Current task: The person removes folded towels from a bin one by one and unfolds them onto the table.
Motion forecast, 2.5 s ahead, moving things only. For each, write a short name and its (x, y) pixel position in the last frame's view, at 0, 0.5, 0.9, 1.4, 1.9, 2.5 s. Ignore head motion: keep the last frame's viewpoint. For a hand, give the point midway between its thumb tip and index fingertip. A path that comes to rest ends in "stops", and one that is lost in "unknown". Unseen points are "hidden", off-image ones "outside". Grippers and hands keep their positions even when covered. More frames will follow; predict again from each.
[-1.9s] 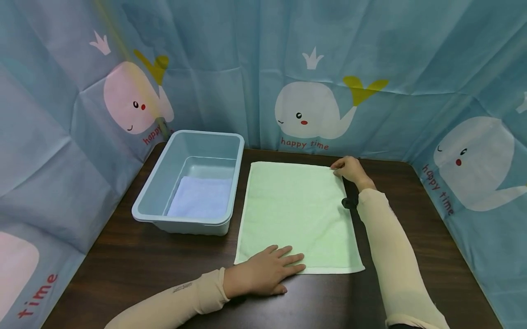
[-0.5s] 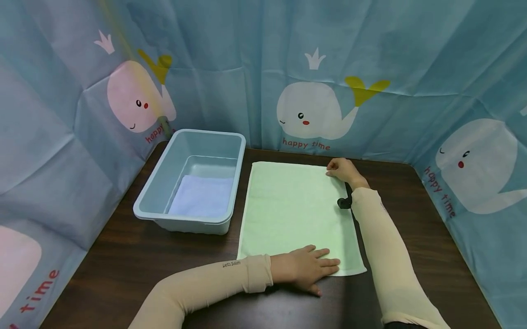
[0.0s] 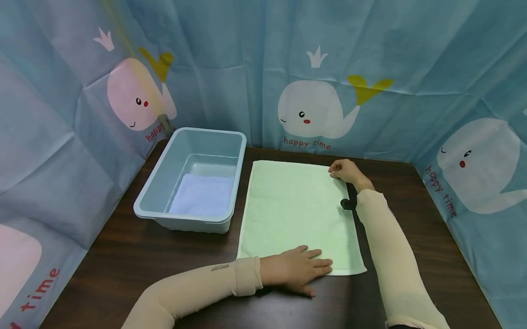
left hand: (320, 287) (305, 284) (300, 278) (285, 256) (274, 244) (215, 206)
right hand: (327, 174) (327, 173) (326, 173) (319, 168) (298, 162) (255, 147)

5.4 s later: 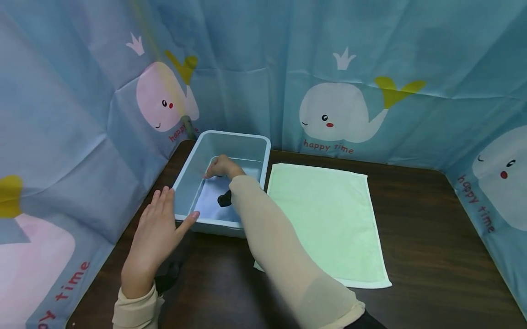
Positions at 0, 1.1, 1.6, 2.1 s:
light blue towel: (217, 199) (217, 200) (219, 194) (220, 181)
right hand: (198, 176) (198, 178) (198, 165) (192, 150)

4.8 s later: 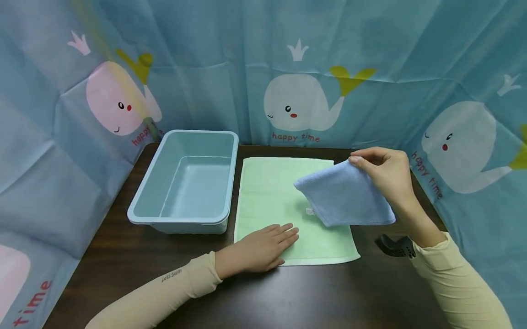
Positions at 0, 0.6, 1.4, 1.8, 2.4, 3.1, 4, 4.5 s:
light blue towel: (346, 195) (341, 229) (355, 229) (355, 230) (353, 226) stops
left hand: (286, 251) (282, 251) (287, 252) (287, 252) (288, 251) (297, 247) (298, 251) unknown
right hand: (348, 157) (359, 187) (374, 198) (360, 203) (357, 200) (321, 232) (316, 224) (321, 225)

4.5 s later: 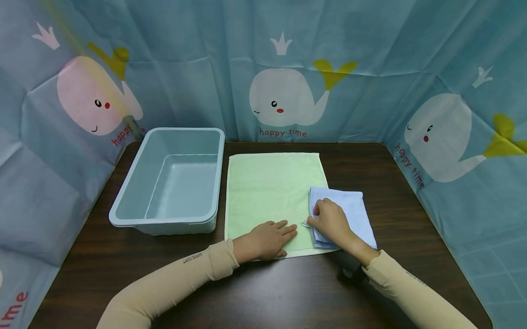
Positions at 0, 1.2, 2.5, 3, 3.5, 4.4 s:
light blue towel: (342, 218) (342, 218) (361, 216) (371, 220) (372, 224) (371, 225)
right hand: (309, 219) (311, 211) (392, 194) (414, 200) (417, 208) (418, 213)

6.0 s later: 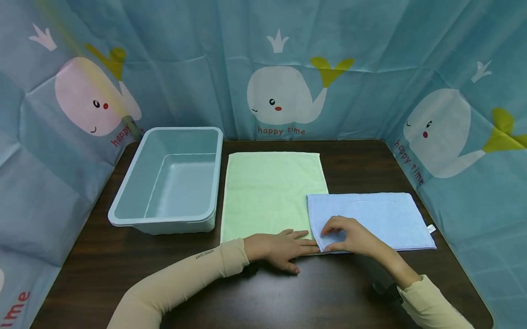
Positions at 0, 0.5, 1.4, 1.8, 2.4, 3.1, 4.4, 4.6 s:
light blue towel: (369, 221) (369, 221) (370, 222) (369, 223) (366, 220) (365, 214) stops
right hand: (319, 246) (316, 247) (326, 225) (330, 205) (331, 187) (322, 172) (302, 164) (307, 163)

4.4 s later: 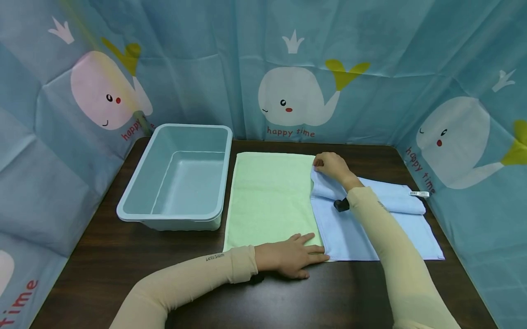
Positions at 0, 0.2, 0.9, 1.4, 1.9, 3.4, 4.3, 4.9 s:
light blue towel: (371, 216) (373, 217) (373, 217) (373, 217) (373, 217) (373, 217) (376, 227) (375, 233)
left hand: (315, 271) (315, 270) (316, 267) (317, 258) (318, 251) (327, 254) (332, 271) (323, 283)
right hand: (310, 167) (316, 166) (394, 184) (400, 192) stops

